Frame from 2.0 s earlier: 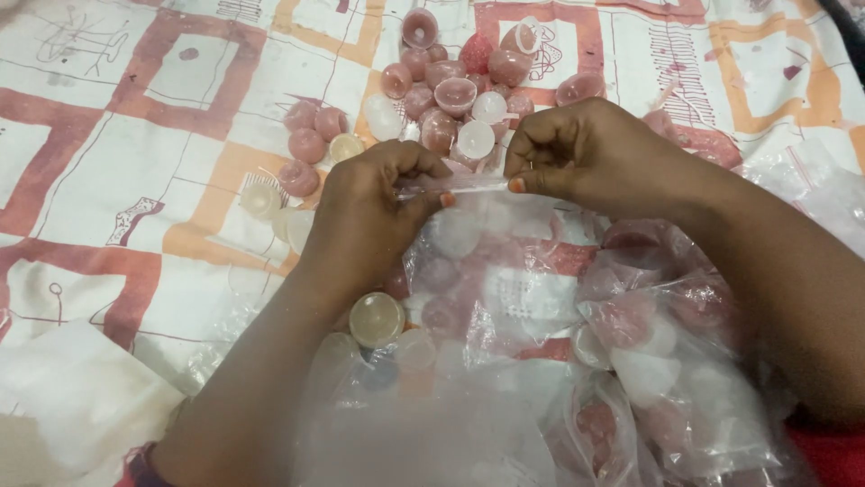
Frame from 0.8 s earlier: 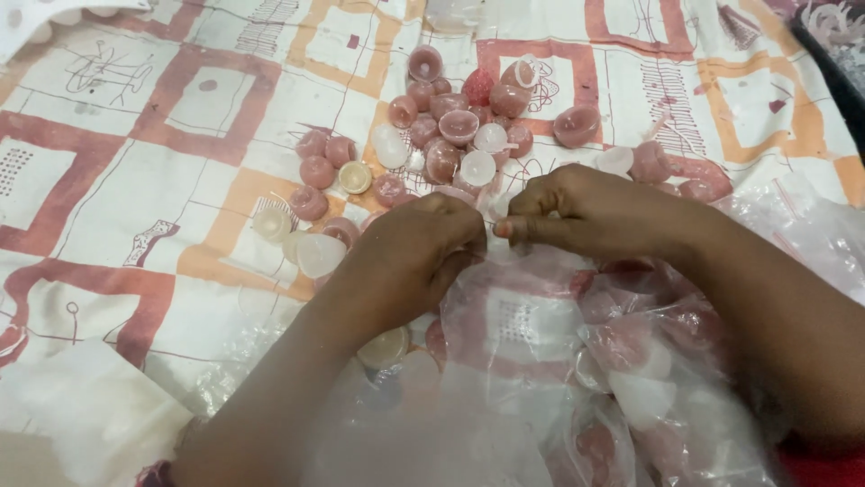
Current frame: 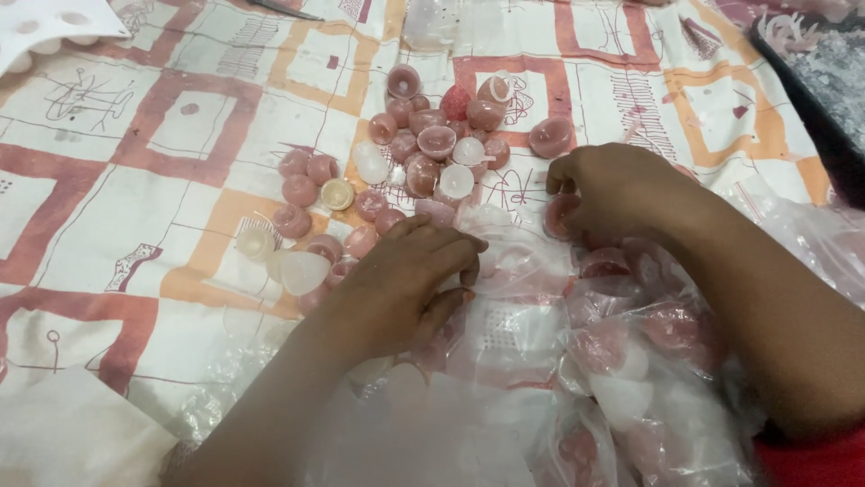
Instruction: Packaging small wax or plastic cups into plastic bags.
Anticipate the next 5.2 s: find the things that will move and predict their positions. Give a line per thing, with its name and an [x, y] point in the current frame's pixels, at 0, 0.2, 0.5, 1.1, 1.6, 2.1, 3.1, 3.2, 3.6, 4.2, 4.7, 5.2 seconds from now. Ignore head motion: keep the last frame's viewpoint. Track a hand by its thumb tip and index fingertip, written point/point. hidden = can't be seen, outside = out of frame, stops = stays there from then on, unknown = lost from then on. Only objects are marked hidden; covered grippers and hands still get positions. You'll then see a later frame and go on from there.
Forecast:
clear zip bag: [511, 291] [512, 294] [509, 298] [514, 299] [519, 289] [518, 295] [497, 307] [497, 306] [494, 279] [505, 250] stops
pink wax cup: [564, 216] [549, 217] [503, 212] [496, 259] [511, 255] [507, 263] hidden hidden hidden hidden hidden hidden
pink wax cup: hidden hidden hidden hidden hidden [513, 224] [485, 227] [485, 235] [500, 261] [500, 268] stops
left hand: [463, 300]/[481, 268] [462, 301]/[473, 274] [465, 289]/[475, 272] [466, 302]/[471, 286] [490, 298]/[483, 276] [480, 290]/[475, 274] [470, 275]/[471, 257] [471, 277]/[467, 258] [467, 255]/[465, 241] [462, 257]/[459, 247] [472, 265]/[469, 250] [470, 262]/[465, 244]
right hand: [566, 228]/[559, 195] [547, 230]/[560, 214] [509, 219]/[505, 182] [502, 236]/[503, 231] [604, 246]/[597, 207] [557, 209]/[536, 182] [494, 236]/[500, 212] [507, 236]/[501, 224] [520, 239]/[527, 231] [649, 154]/[640, 120] [594, 158]/[586, 118] [621, 229]/[610, 183]

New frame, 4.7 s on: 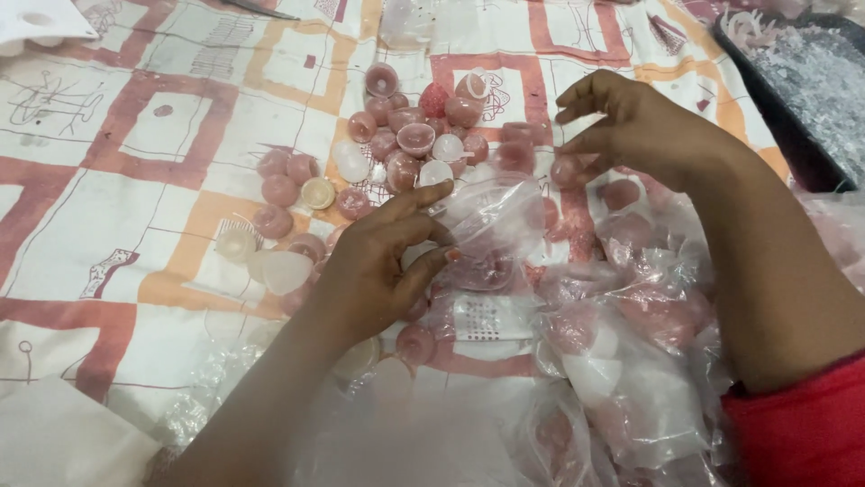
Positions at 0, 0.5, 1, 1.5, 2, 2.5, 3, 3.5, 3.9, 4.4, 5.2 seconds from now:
clear zip bag: [487, 246] [486, 242] [487, 246] [487, 247] [485, 244] [476, 257] [474, 248] [454, 240] stops
pink wax cup: hidden hidden hidden hidden [542, 169] [470, 207] [469, 235] [453, 229] [457, 237] [453, 252] [452, 256]
left hand: [451, 259]/[448, 244] [449, 257]/[444, 239] [447, 256]/[438, 243] [449, 256]/[441, 240] [450, 259]/[445, 242] [454, 262]/[459, 245] [416, 214]/[417, 204] [391, 177]/[385, 162] [420, 196]/[408, 152] [421, 193]/[422, 197] [418, 195]/[420, 183]
right hand: [569, 150]/[562, 111] [598, 220]/[587, 176] [550, 220]/[572, 215] [612, 257]/[604, 241] [536, 158]/[533, 154] [459, 233]/[480, 187] [459, 225]/[459, 183] [464, 201]/[483, 179] [491, 189]/[496, 179] [494, 176]/[492, 168] [486, 180]/[487, 176]

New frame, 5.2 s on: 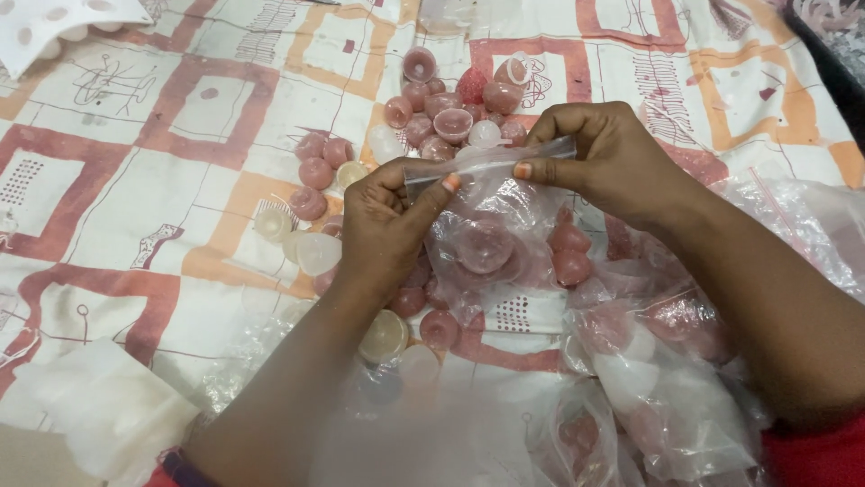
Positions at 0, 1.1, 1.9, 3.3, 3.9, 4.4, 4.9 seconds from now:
clear zip bag: [492, 230] [491, 229] [491, 239] [491, 249] stops
left hand: [453, 184]/[454, 173] [441, 176]/[441, 177] [455, 190]/[457, 179] [468, 205]/[467, 194] [476, 210]/[477, 198] [465, 204]/[460, 193] [481, 216]/[477, 207]
right hand: [521, 171]/[522, 167] [529, 165]/[544, 164] [514, 188]/[513, 177] [500, 205]/[509, 188] [500, 209]/[504, 196] [503, 207]/[510, 195] [500, 213]/[498, 206]

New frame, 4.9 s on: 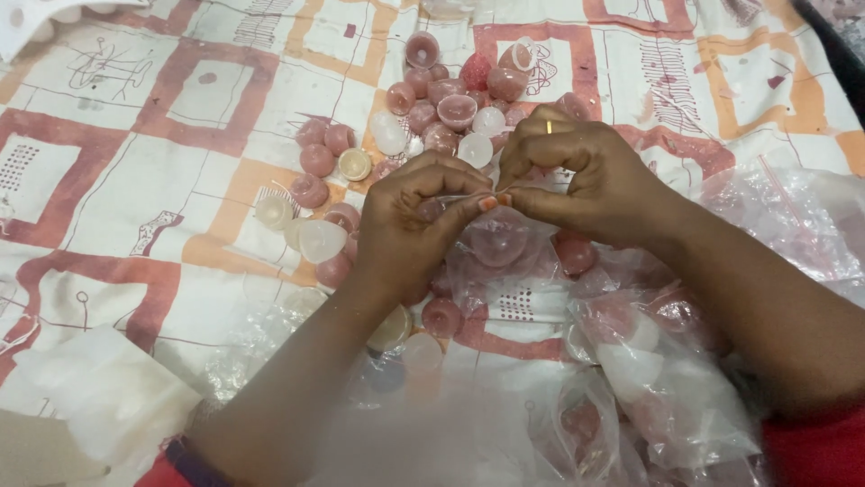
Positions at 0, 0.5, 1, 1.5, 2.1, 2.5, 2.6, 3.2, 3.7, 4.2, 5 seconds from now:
clear zip bag: [500, 243] [494, 236] [493, 220] [493, 218] [657, 134] [801, 253] [774, 242] hidden hidden hidden hidden
small clear zip bag with red line: hidden hidden hidden hidden hidden hidden hidden hidden hidden [459, 328] [513, 232]
pink wax cup: [497, 239] [491, 244] [489, 248] [493, 248] [581, 185] hidden hidden hidden hidden hidden hidden
left hand: [489, 206]/[485, 197] [473, 189]/[467, 184] [453, 176]/[443, 178] [446, 173]/[424, 185] [361, 133]/[408, 138] [372, 132]/[417, 137] [368, 129]/[416, 135] [372, 132]/[419, 132] [382, 134]/[429, 134] [391, 131]/[437, 141] [475, 209]/[479, 170]
right hand: [508, 203]/[506, 196] [511, 187]/[522, 176] [532, 152]/[556, 151] [543, 144]/[556, 145] [712, 77]/[704, 85] [769, 252]/[753, 228] [719, 246]/[702, 220] [630, 244]/[647, 233] [610, 229]/[640, 229] [476, 338]/[496, 340] [521, 197]/[526, 187]

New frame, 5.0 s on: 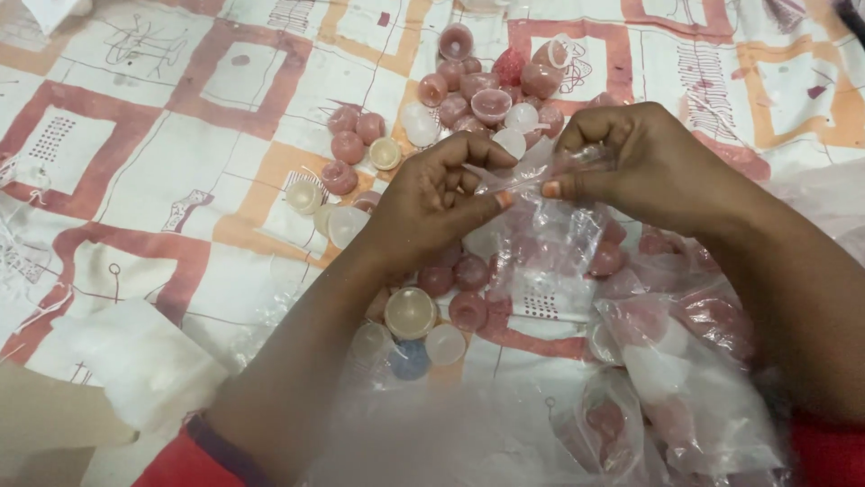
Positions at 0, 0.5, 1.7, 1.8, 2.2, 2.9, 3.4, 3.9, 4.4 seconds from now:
small clear zip bag with red line: [541, 230] [487, 162] [508, 170] [513, 157] [518, 192] [520, 185] [513, 194] [521, 195] [513, 192]
small pink wax cup: [435, 277] [435, 277] [437, 279] [448, 259] [512, 155] [497, 224] [492, 231] [493, 232] [487, 225]
blue wax cup: [408, 358] [408, 358] [408, 358] [408, 358] [408, 358] [408, 358] [408, 358] [418, 335] [429, 307]
pale yellow wax cup: [409, 313] [409, 313] [409, 313] [409, 313] [409, 313] [409, 313] [409, 313] [419, 287] hidden
left hand: [504, 206]/[509, 167] [441, 152]/[435, 147] [465, 173]/[472, 157] [465, 180]/[475, 160] [486, 189]/[499, 180] [487, 179]/[480, 161] [483, 178]/[474, 163] [482, 176]/[474, 162] [480, 171]/[473, 157]
right hand: [550, 195]/[555, 185] [486, 293]/[480, 269] [460, 288]/[432, 266] [467, 271]/[442, 234] [526, 176]/[515, 140] [453, 340]/[433, 333] [440, 370]/[403, 367] [426, 360]/[391, 346] [429, 360]/[391, 360]

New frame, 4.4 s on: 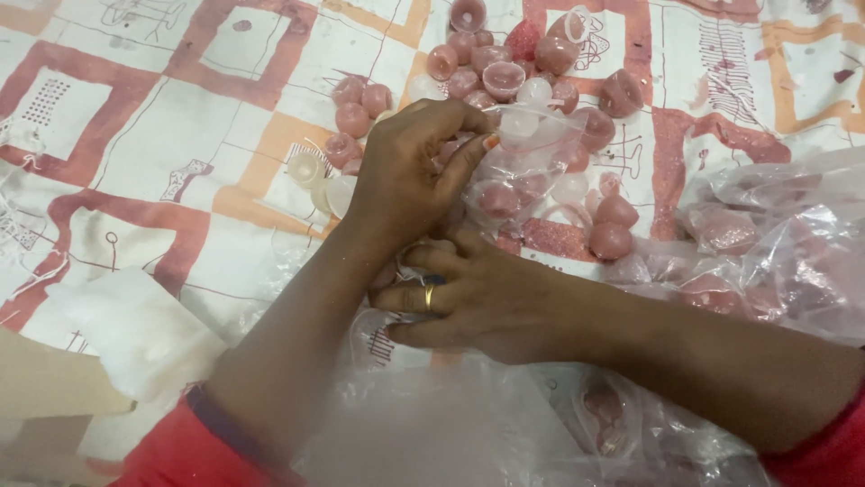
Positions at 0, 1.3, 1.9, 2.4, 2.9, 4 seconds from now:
small clear zip bag with red line: [524, 165] [518, 148] [525, 150] [521, 122] [517, 142] [520, 157]
cream white wax cup: hidden [524, 128] [504, 161] [490, 146] hidden hidden
pink wax cup with white wick: hidden hidden hidden hidden [538, 125] [504, 173]
blue wax cup: [432, 281] [495, 275] stops
left hand: [491, 142]/[485, 126] [480, 144]/[474, 124] [494, 144]/[489, 128] [477, 123]/[477, 96] [497, 140]/[497, 114] [482, 103]/[479, 102]
right hand: [431, 335]/[392, 334] [530, 167]/[555, 143] [546, 120]/[551, 99] [477, 260]/[430, 222] [519, 170]/[533, 102] [557, 117]/[586, 125]

